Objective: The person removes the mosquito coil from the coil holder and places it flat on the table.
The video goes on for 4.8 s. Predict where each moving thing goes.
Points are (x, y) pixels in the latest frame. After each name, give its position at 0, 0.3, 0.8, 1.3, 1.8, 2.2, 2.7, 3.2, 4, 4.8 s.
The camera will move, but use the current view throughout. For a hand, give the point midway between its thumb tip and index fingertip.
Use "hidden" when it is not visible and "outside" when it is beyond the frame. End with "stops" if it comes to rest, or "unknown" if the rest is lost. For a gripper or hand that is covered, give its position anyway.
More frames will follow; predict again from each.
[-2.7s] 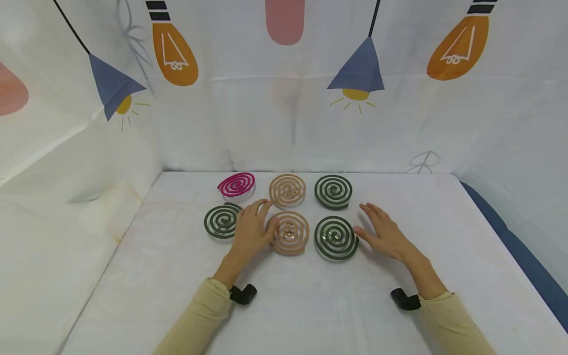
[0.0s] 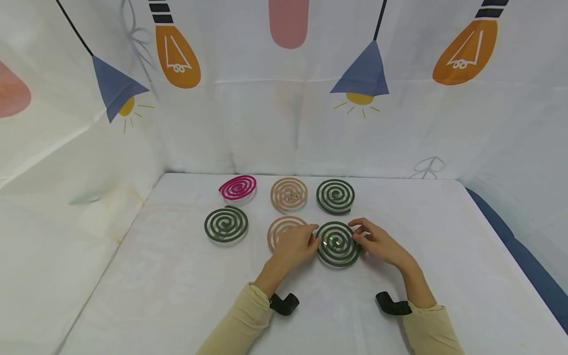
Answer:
dark green mosquito coil: (338, 244) (338, 243) (339, 243) (339, 238) (342, 227) (343, 219) (347, 217) (350, 216) (356, 218) (361, 221)
left hand: (321, 235) (321, 236) (321, 236) (322, 232) (326, 219) (325, 211) (330, 211) (333, 211) (340, 213) (345, 217)
right hand: (353, 234) (353, 235) (352, 234) (354, 229) (359, 217) (362, 209) (366, 209) (369, 208) (374, 208) (379, 211)

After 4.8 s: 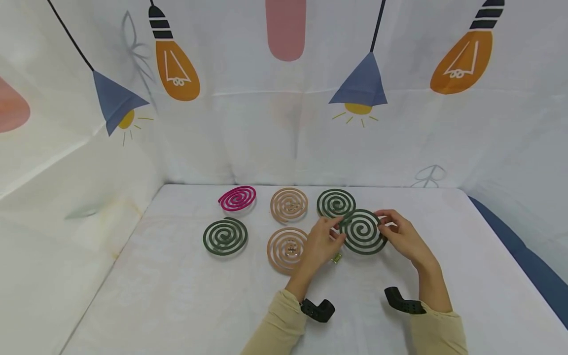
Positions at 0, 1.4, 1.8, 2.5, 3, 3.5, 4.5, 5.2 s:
dark green mosquito coil: (363, 232) (368, 237) (370, 238) (370, 241) (370, 243) stops
left hand: (347, 228) (351, 235) (352, 237) (353, 241) (353, 243) stops
right hand: (381, 221) (385, 226) (386, 227) (385, 229) (384, 231) stops

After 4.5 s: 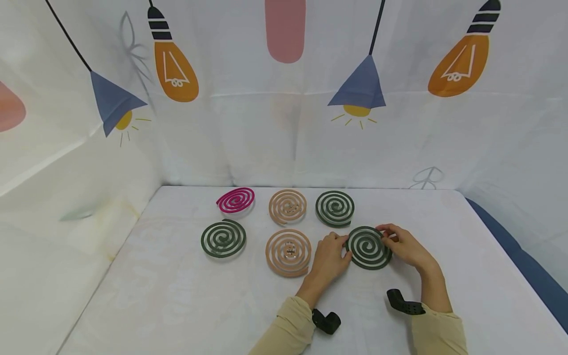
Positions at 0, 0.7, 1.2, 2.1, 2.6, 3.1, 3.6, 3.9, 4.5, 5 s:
left hand: (352, 247) (353, 247) (352, 246) (348, 238) (338, 225) (330, 216) (324, 215) stops
right hand: (383, 236) (382, 237) (382, 238) (383, 234) (383, 224) (376, 218) (367, 210) (363, 208) (360, 208) (358, 209)

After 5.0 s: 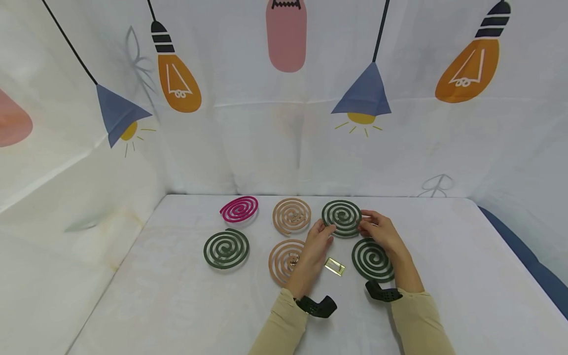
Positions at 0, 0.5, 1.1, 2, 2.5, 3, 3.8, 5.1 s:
dark green mosquito coil: (342, 218) (342, 217) (343, 216) (349, 213) (351, 216) (352, 220) (356, 225) (363, 232)
left hand: (329, 224) (331, 223) (331, 223) (337, 222) (340, 222) (341, 224) (342, 228) (345, 230)
right hand: (364, 218) (364, 218) (366, 217) (372, 214) (373, 214) (374, 215) (377, 220) (379, 222)

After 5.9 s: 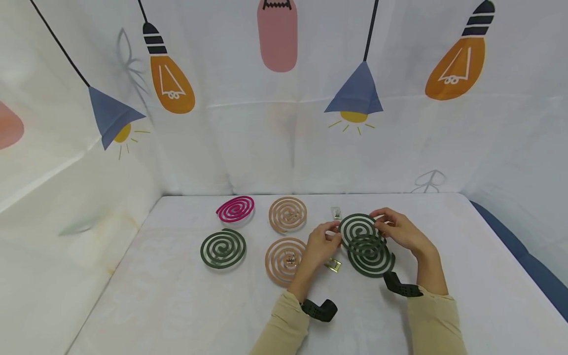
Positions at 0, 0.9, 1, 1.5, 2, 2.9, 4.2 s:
dark green mosquito coil: (361, 234) (364, 239) (365, 240) (368, 247) (369, 250) (372, 253) (372, 254)
left hand: (343, 231) (346, 236) (347, 237) (351, 243) (352, 246) (354, 250) (355, 252)
right hand: (376, 222) (377, 226) (377, 227) (380, 231) (380, 235) (381, 238) (382, 240)

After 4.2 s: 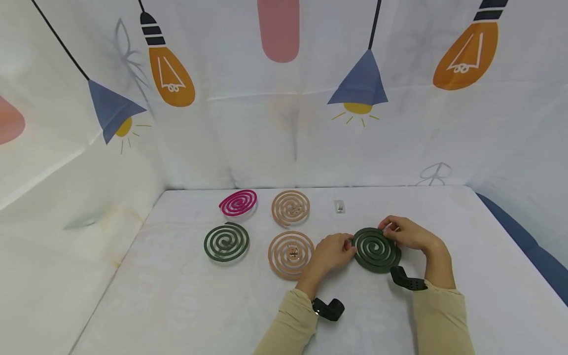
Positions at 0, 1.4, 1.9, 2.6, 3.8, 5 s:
left hand: (358, 246) (356, 240) (346, 241) (324, 229) (305, 224) (291, 231)
right hand: (385, 234) (381, 222) (367, 220) (347, 224) (331, 231) (316, 238)

